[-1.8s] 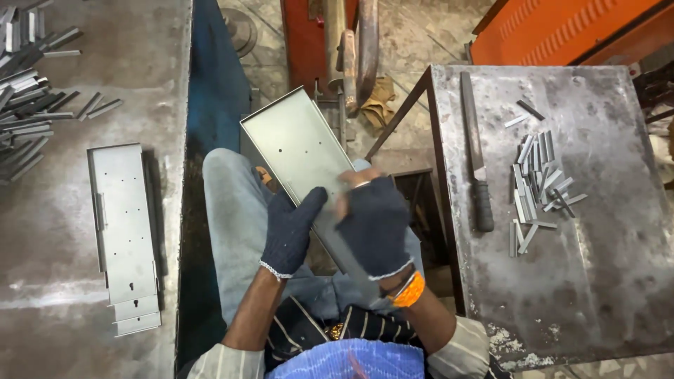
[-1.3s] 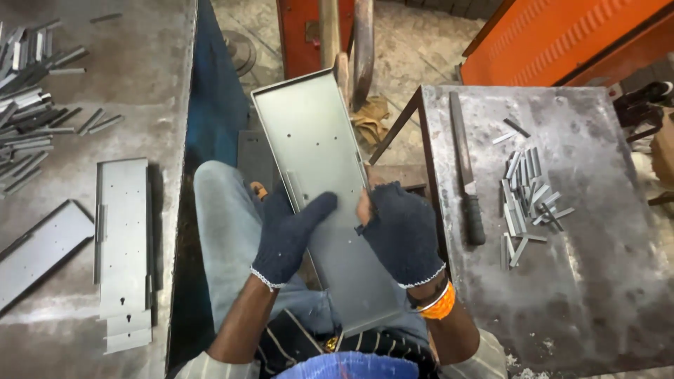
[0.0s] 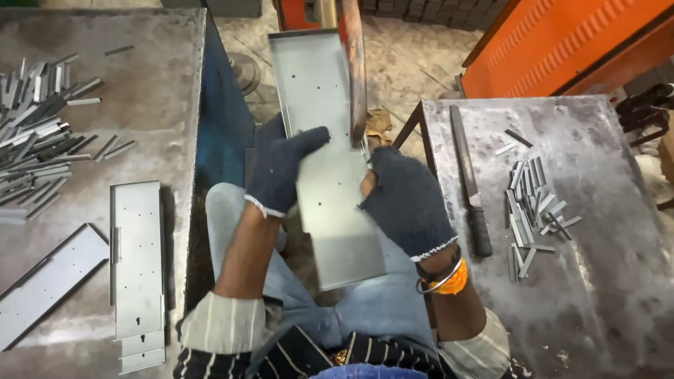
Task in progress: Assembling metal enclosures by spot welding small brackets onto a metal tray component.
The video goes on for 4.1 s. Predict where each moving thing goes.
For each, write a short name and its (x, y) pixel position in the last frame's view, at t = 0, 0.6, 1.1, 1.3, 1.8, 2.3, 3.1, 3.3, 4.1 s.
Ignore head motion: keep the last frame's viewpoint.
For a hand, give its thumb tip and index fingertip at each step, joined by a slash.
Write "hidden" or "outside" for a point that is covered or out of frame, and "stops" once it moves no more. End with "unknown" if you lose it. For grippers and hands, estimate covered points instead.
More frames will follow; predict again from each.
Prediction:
grey sheet metal tray: (326, 163) (322, 177) (201, 253) (88, 373) outside outside outside outside hidden
grey sheet metal tray: (44, 286) (44, 286) (44, 286) (44, 286) (44, 286) (52, 280) (119, 237) (202, 231) (343, 214)
small flat metal spacer: hidden hidden hidden (179, 327) (169, 355) (180, 334) (235, 238) (267, 211) hidden
small metal bracket: (365, 149) (362, 165) hidden hidden hidden hidden hidden hidden hidden
left hand: (321, 134)/(324, 120) (322, 154)/(323, 136) (223, 211)/(220, 200) (112, 334)/(108, 331) outside (97, 261)/(73, 270) (103, 219)/(95, 221) (184, 206)/(185, 199) (330, 193)/(330, 182)
right hand: (368, 179)/(377, 174) (364, 198)/(372, 198) (264, 214)/(279, 215) (194, 331)/(207, 318) (174, 358)/(191, 348) (183, 338)/(198, 333) (236, 243)/(238, 243) (274, 216)/(275, 212) (497, 203)/(506, 205)

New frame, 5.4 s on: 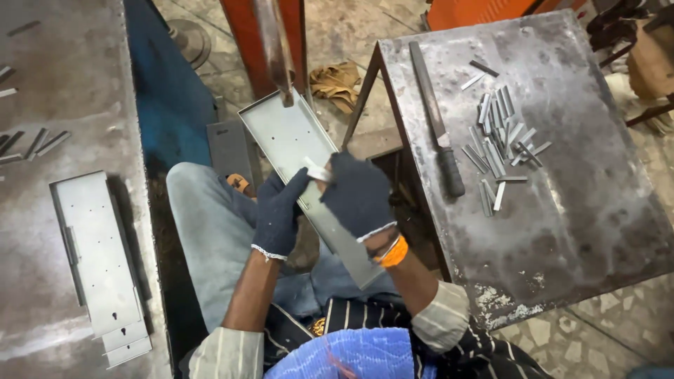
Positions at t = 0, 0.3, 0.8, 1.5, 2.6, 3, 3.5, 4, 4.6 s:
grey sheet metal tray: (311, 187) (297, 196) (276, 205) (253, 170) (233, 115) (228, 135) (162, 195) outside outside
small flat metal spacer: (317, 171) (320, 174) (326, 181) hidden hidden hidden hidden (138, 344) (142, 333)
small metal bracket: hidden (309, 170) (314, 175) (300, 121) (299, 111) (299, 126) hidden hidden hidden
left hand: (302, 175)/(308, 167) (292, 185)/(295, 176) (281, 190)/(279, 180) (264, 146)/(261, 134) (248, 94)/(248, 77) (255, 113)/(254, 95) (194, 162)/(189, 147) outside outside
right hand: (312, 180)/(331, 174) (312, 179)/(318, 171) (320, 184)/(332, 172) (298, 145)/(313, 140) (305, 140)/(314, 136) (305, 164)/(315, 161) (231, 155)/(256, 158) (140, 352)/(153, 338) (140, 342)/(154, 331)

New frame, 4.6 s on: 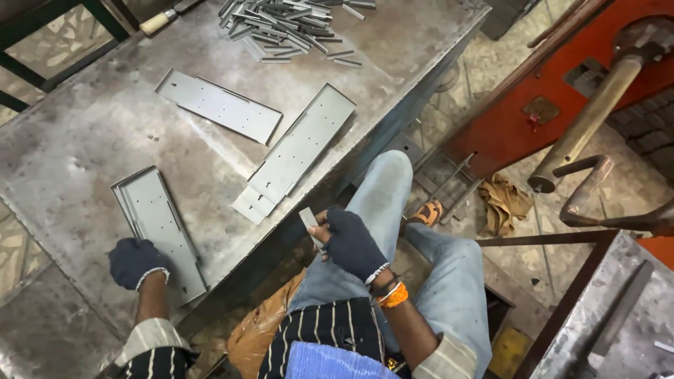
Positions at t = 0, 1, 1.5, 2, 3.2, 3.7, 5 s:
grey sheet metal tray: (160, 234) (171, 222) stops
grey sheet metal tray: (302, 143) (333, 129) (476, 245) (528, 281) (532, 253) (574, 265) (642, 227)
small flat metal spacer: (311, 223) (387, 188) (521, 271) hidden hidden hidden hidden
small metal bracket: hidden hidden hidden hidden (515, 248) (565, 258) (601, 226)
left hand: (145, 243)/(138, 249) (309, 117)/(309, 117) (469, 219)/(469, 218) (509, 244)/(508, 239) (494, 247)/(491, 240) (506, 241)/(501, 233) (555, 199)/(559, 192)
right hand: (308, 228)/(313, 229) (390, 186)/(385, 186) (518, 270)/(510, 277) outside (512, 262)/(521, 254) (552, 268)/(571, 255) (583, 244)/(588, 253)

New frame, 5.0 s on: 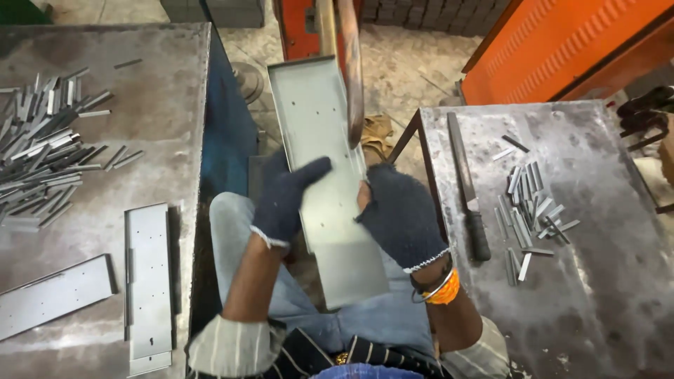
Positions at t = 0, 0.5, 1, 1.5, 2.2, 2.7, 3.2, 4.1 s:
grey sheet metal tray: (329, 184) (325, 183) (326, 224) outside outside outside outside hidden
grey sheet metal tray: (148, 282) (148, 282) (148, 282) (148, 282) (148, 282) (173, 253) (229, 251) (326, 222)
small flat metal spacer: hidden hidden hidden (203, 351) (192, 339) (240, 253) hidden hidden
small metal bracket: (362, 163) (364, 176) (366, 188) hidden hidden hidden hidden hidden
left hand: (323, 166)/(326, 154) (323, 163)/(327, 148) (317, 182)/(320, 170) (117, 364)/(113, 371) (157, 293)/(121, 299) (161, 259)/(162, 266) (158, 238)/(235, 203) (298, 208)/(307, 199)
right hand: (361, 187)/(373, 189) (359, 202)/(362, 192) (356, 215)/(378, 225) (215, 351)/(225, 345) (203, 339)/(198, 332) (247, 260)/(247, 253) (311, 231)/(312, 226) (496, 213)/(506, 220)

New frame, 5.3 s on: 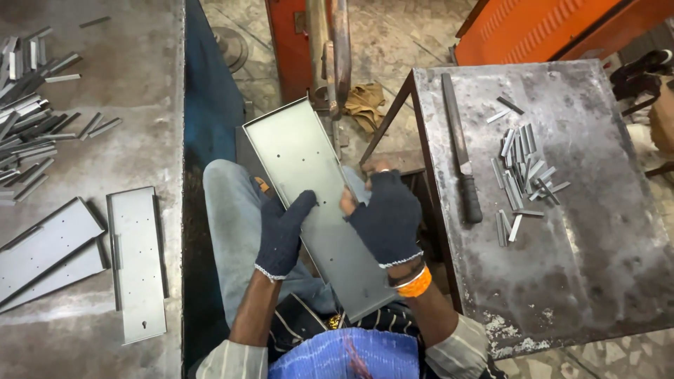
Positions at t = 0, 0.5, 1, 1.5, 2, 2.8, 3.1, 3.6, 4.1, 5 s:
grey sheet metal tray: (319, 208) (325, 176) (323, 156) (321, 143) (309, 113) (277, 169) (124, 263) outside outside outside
grey sheet metal tray: (137, 263) (137, 263) (137, 263) (137, 263) (137, 263) (137, 263) (137, 263) (137, 263) (137, 263) (109, 253)
small flat metal spacer: (354, 184) hidden hidden hidden hidden hidden (228, 247) (167, 313) (173, 299) (203, 255)
small metal bracket: (343, 179) (357, 149) (354, 126) (353, 107) (351, 111) hidden hidden hidden hidden hidden
left hand: (310, 196)/(313, 188) (321, 167)/(320, 155) (316, 140)/(318, 132) (317, 127)/(320, 114) (307, 89)/(310, 81) (281, 137)/(280, 123) (139, 231)/(134, 223) outside (114, 308)/(67, 325) (114, 233)/(98, 244)
right hand: (347, 193)/(368, 181) (355, 169)/(365, 169) (348, 143)/(360, 143) (352, 130)/(366, 137) (352, 135)/(361, 135) (317, 157)/(343, 167) (239, 260)/(254, 252) (178, 320)/(192, 306) (183, 307)/(194, 298) (213, 261)/(217, 259)

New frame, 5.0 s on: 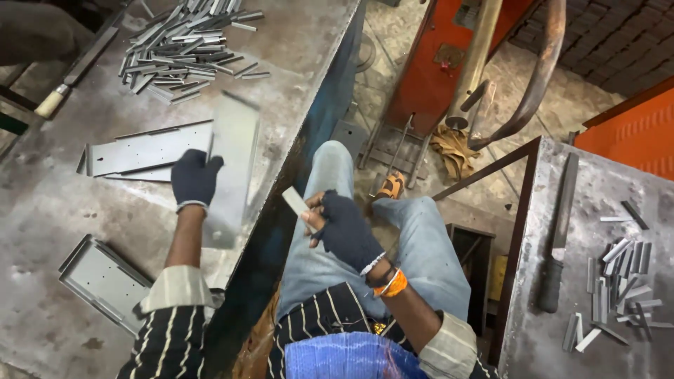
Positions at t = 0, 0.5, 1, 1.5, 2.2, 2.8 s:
grey sheet metal tray: (230, 171) (351, 183) (433, 213) (435, 221) (429, 217) (425, 206)
small flat metal spacer: (298, 205) (408, 193) hidden hidden (457, 209) hidden
small metal bracket: hidden hidden hidden hidden (446, 213) (463, 199)
left hand: (223, 160)/(208, 164) (340, 162)/(346, 155) (427, 185)/(428, 179) (428, 192)/(429, 186) (427, 208)/(431, 200) (419, 201)/(418, 192)
right hand: (305, 213)/(306, 214) (411, 202)/(407, 192) (548, 265)/(561, 277) (578, 262)/(588, 267) (463, 211)/(464, 210) (462, 204)/(489, 194)

